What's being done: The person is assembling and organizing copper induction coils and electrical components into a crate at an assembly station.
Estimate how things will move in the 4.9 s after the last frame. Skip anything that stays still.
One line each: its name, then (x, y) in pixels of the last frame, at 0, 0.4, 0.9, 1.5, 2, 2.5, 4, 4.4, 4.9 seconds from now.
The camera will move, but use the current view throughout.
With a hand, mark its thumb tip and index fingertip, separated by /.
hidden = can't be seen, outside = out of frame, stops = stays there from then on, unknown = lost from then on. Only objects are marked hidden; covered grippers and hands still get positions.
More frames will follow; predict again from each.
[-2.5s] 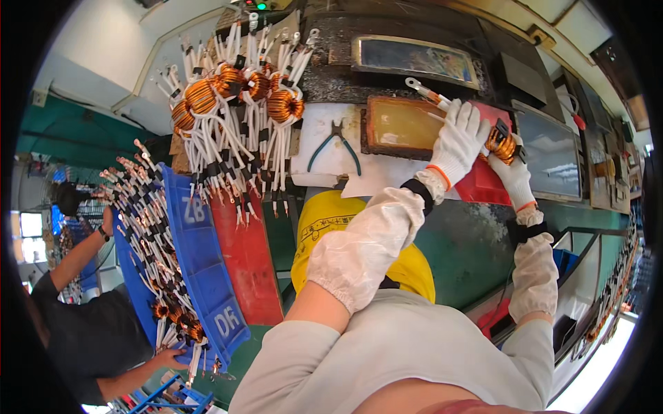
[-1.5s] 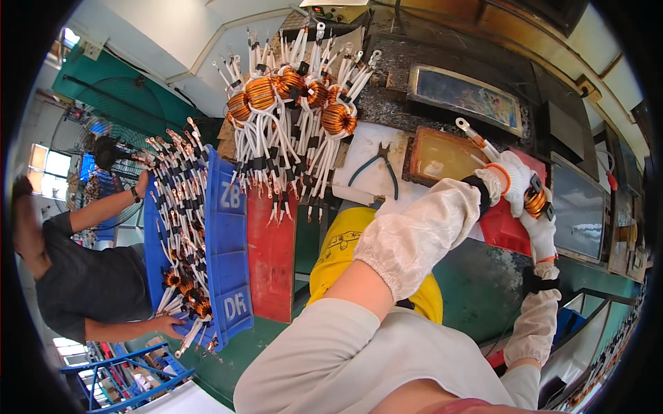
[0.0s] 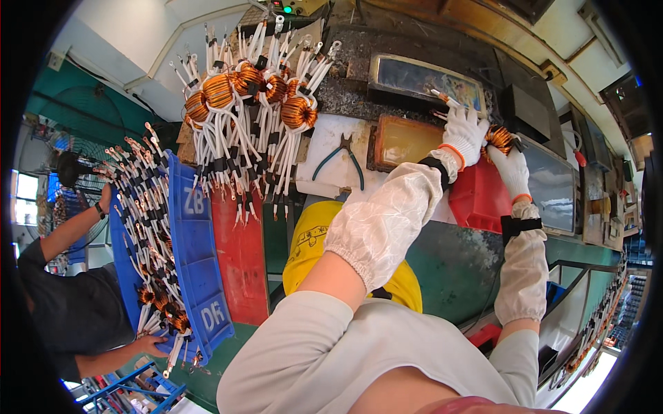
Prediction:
copper toroidal coil with white leads: (499, 139) (500, 134) (496, 128) (495, 125) (496, 122) (494, 124) (501, 126) (497, 125) (496, 123)
left hand: (477, 145)/(481, 122) (480, 162)/(479, 129) (479, 209)/(482, 189) (457, 215)/(462, 195) (350, 152)/(341, 130) (313, 121)/(292, 94) (247, 240)/(231, 234) (240, 241)/(226, 235) (240, 242)/(226, 237)
right hand: (491, 146)/(500, 139) (494, 141)/(503, 133) (491, 137)/(502, 136) (490, 133)/(498, 137) (492, 129)/(498, 126) (490, 132)/(497, 131) (501, 134)/(503, 135) (495, 131)/(502, 132) (494, 131)/(501, 133)

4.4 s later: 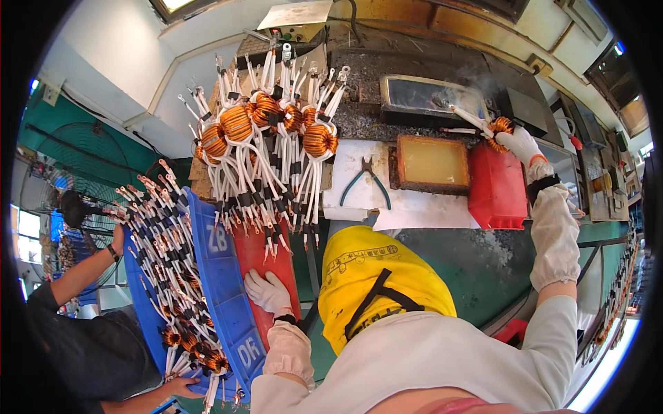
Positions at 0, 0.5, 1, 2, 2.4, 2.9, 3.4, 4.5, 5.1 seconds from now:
copper toroidal coil with white leads: (500, 128) (499, 126) (500, 128) (499, 124) (497, 124) (499, 128) (513, 140) (515, 154) (507, 141)
right hand: (500, 135)/(505, 134) (499, 135)/(504, 135) (500, 135)/(504, 132) (498, 134)/(504, 134) (496, 134)/(502, 133) (497, 136)/(504, 139) (510, 149)/(515, 144) (505, 158)/(519, 153) (496, 144)/(512, 144)

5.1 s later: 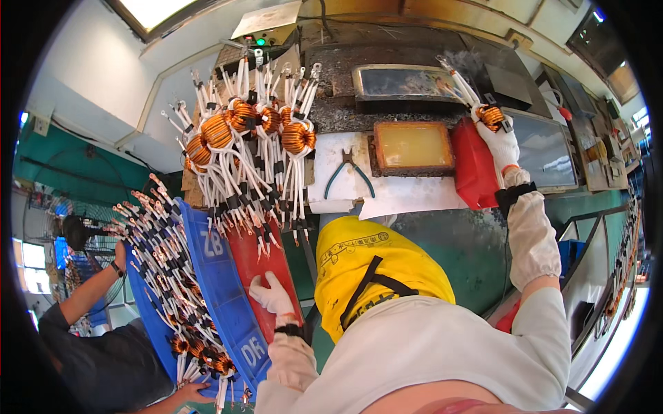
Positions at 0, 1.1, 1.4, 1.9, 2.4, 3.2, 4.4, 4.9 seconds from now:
copper toroidal coil with white leads: (490, 117) (486, 114) (489, 111) (495, 109) (494, 105) (493, 101) (496, 115) (515, 122)
left hand: (268, 272)/(255, 273) (472, 203)/(475, 205) (425, 200)/(430, 198) (276, 169)/(257, 162) (251, 134)/(210, 128) (245, 136)/(210, 135) (239, 143)/(201, 142) (257, 137)/(221, 135)
right hand: (478, 120)/(496, 119) (473, 119)/(493, 116) (477, 115)/(496, 115) (481, 109)/(491, 107) (484, 110)/(488, 101) (485, 106)/(489, 98) (483, 119)/(504, 118) (506, 122)/(505, 113)

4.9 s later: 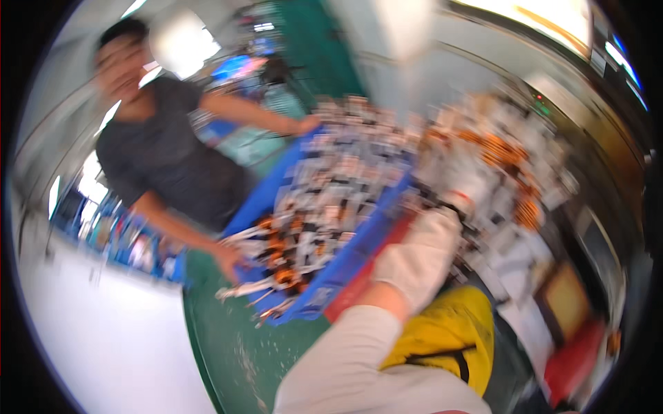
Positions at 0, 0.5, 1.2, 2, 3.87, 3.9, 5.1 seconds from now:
copper toroidal coil with white leads: (613, 342) (612, 305) (599, 243) (575, 232) (510, 177) (511, 178) (520, 176)
left hand: (494, 171)/(471, 139) (489, 164)/(471, 132) (507, 197)/(503, 168) (534, 218)/(521, 187) (518, 202)/(501, 163) (519, 205)/(504, 166) (523, 216)/(534, 193)
right hand: (611, 336)/(616, 329) (612, 293)/(615, 286) (607, 249)/(589, 237) (581, 237)/(568, 230) (510, 229)/(525, 210) (510, 229)/(525, 210) (588, 342)/(590, 335)

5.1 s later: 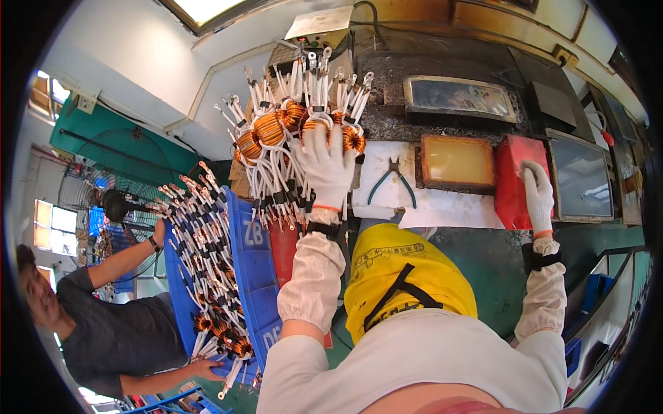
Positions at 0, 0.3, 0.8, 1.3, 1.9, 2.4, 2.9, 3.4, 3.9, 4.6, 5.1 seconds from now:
left hand: (350, 151)/(337, 128) (336, 142)/(309, 117) (334, 127)/(298, 111) (335, 148)/(303, 127) (302, 141)/(298, 133) (315, 150)/(313, 144) (340, 137)/(318, 115) (346, 145)/(339, 127) (341, 133)/(300, 132) (340, 139)/(302, 138) (338, 138)/(301, 133)

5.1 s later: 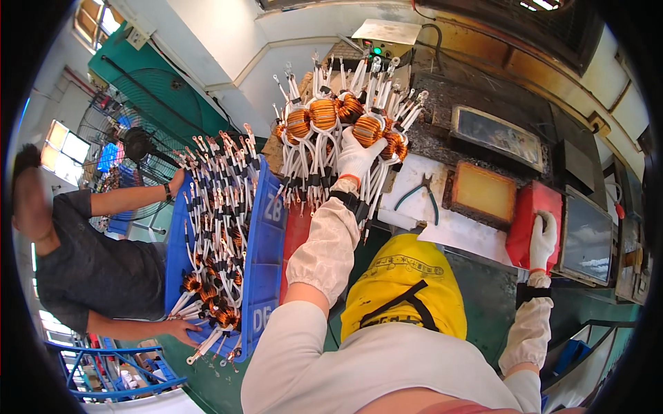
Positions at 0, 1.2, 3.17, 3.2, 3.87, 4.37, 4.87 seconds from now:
copper toroidal coil with white leads: (368, 129) (476, 177) (563, 244) (561, 243) (554, 222) (555, 220) (551, 211)
left hand: (383, 143)/(348, 128) (483, 199)/(462, 165) (512, 268)/(518, 277) (510, 265)/(515, 276) (503, 227)/(501, 227) (503, 212)/(499, 214) (429, 198)/(438, 195)
right hand: (540, 218)/(540, 213) (482, 182)/(494, 171) (571, 239)/(569, 233) (569, 236)/(567, 231) (565, 231)/(551, 232) (558, 218)/(562, 199) (548, 204)/(550, 199)

